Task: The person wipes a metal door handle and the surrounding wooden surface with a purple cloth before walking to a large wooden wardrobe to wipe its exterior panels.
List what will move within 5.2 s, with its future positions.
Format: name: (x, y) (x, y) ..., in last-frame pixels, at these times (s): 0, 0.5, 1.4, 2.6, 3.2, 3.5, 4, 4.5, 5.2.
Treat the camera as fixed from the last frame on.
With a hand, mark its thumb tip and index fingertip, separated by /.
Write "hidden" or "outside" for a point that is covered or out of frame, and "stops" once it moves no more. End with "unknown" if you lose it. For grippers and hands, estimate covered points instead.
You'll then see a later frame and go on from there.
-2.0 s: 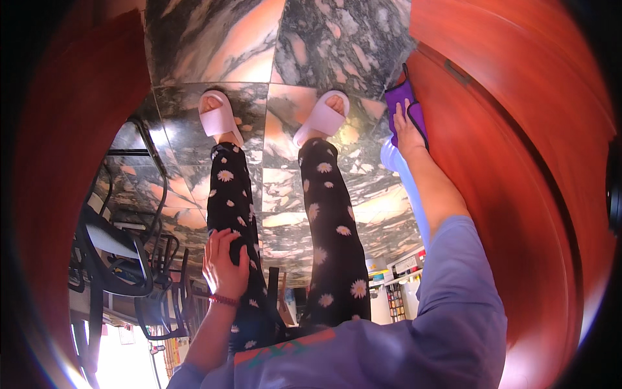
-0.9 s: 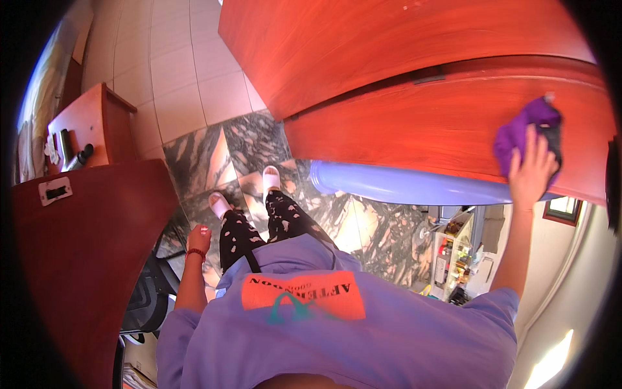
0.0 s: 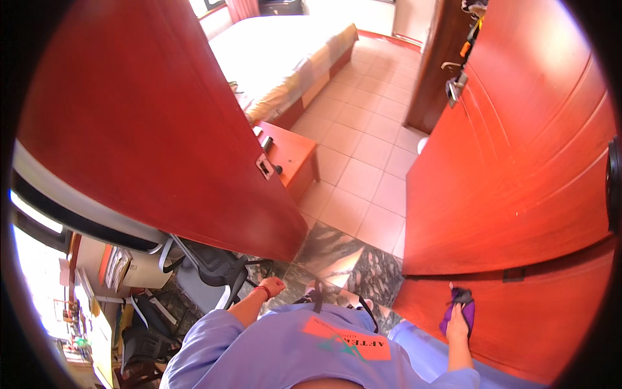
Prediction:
purple cleaning cloth: (458, 313) (456, 335) (408, 285) (398, 294) (417, 306) (400, 310) (390, 303) (391, 285) (370, 250)
left hand: (286, 286)/(283, 287) (305, 284)/(302, 285) (368, 235)/(395, 254) (358, 261)/(389, 267) (389, 311)/(412, 279) (392, 318)/(397, 293) (375, 289)/(382, 271) (364, 272)/(370, 268) (355, 269)/(363, 262)
right hand: (451, 324)/(456, 307) (447, 350)/(450, 336) (441, 287)/(422, 271) (427, 315)/(429, 301) (436, 311)/(433, 298) (428, 297)/(428, 285) (413, 292)/(414, 280) (410, 289)/(414, 290) (387, 246)/(389, 240)

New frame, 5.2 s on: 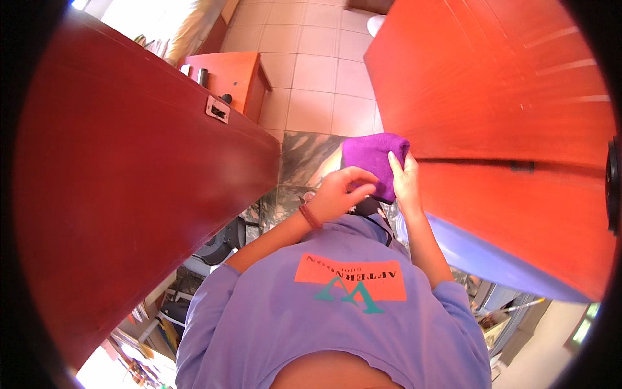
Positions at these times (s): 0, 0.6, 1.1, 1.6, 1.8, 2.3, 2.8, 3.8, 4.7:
purple cleaning cloth: (374, 163) (339, 45) outside outside outside outside outside outside outside
left hand: (371, 195)/(376, 184) (342, 44)/(348, 50) outside outside outside outside outside outside outside
right hand: (392, 155)/(392, 146) (370, 48)/(362, 34) outside outside outside outside outside outside outside

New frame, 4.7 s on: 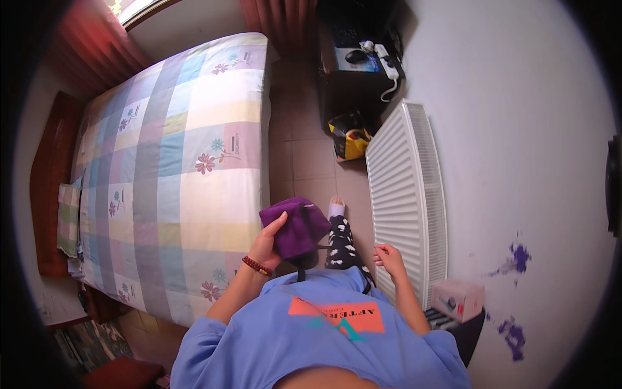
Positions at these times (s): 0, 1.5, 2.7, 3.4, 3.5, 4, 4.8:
purple cleaning cloth: (295, 230) (226, 16) (197, 32) (189, 32) (191, 33) (214, 41) (218, 32)
red curtain panel: (278, 24) outside (161, 5) (148, 18) (152, 13) outside (125, 73)
left hand: (283, 213)/(294, 210) (216, 17)/(218, 19) (191, 36)/(193, 36) (183, 35)/(184, 40) (187, 35)/(188, 40) (207, 42)/(209, 45) (211, 31)/(210, 37)
right hand: (376, 248)/(375, 246) outside (121, 15)/(123, 12) (128, 9)/(126, 10) (138, 3)/(136, 2) outside outside

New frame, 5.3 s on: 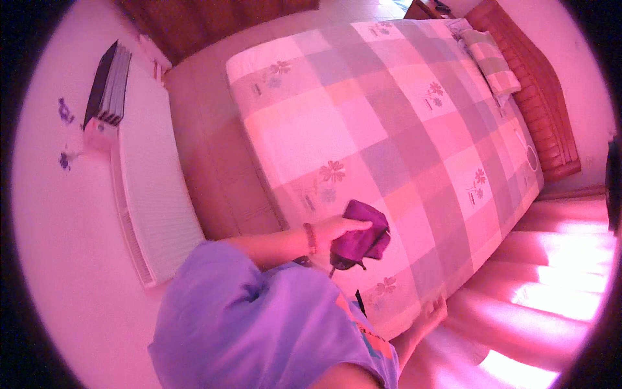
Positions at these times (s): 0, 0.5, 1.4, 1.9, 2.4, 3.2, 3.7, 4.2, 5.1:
purple cleaning cloth: (361, 233) (278, 178) (161, 73) (162, 21) outside outside outside outside outside
left hand: (368, 226)/(374, 229) (272, 162)/(281, 162) (154, 68)/(163, 69) (154, 18)/(161, 20) outside outside outside outside outside
right hand: (428, 305)/(440, 298) (342, 252)/(348, 239) (282, 147)/(286, 147) (236, 36)/(239, 36) outside outside outside outside outside

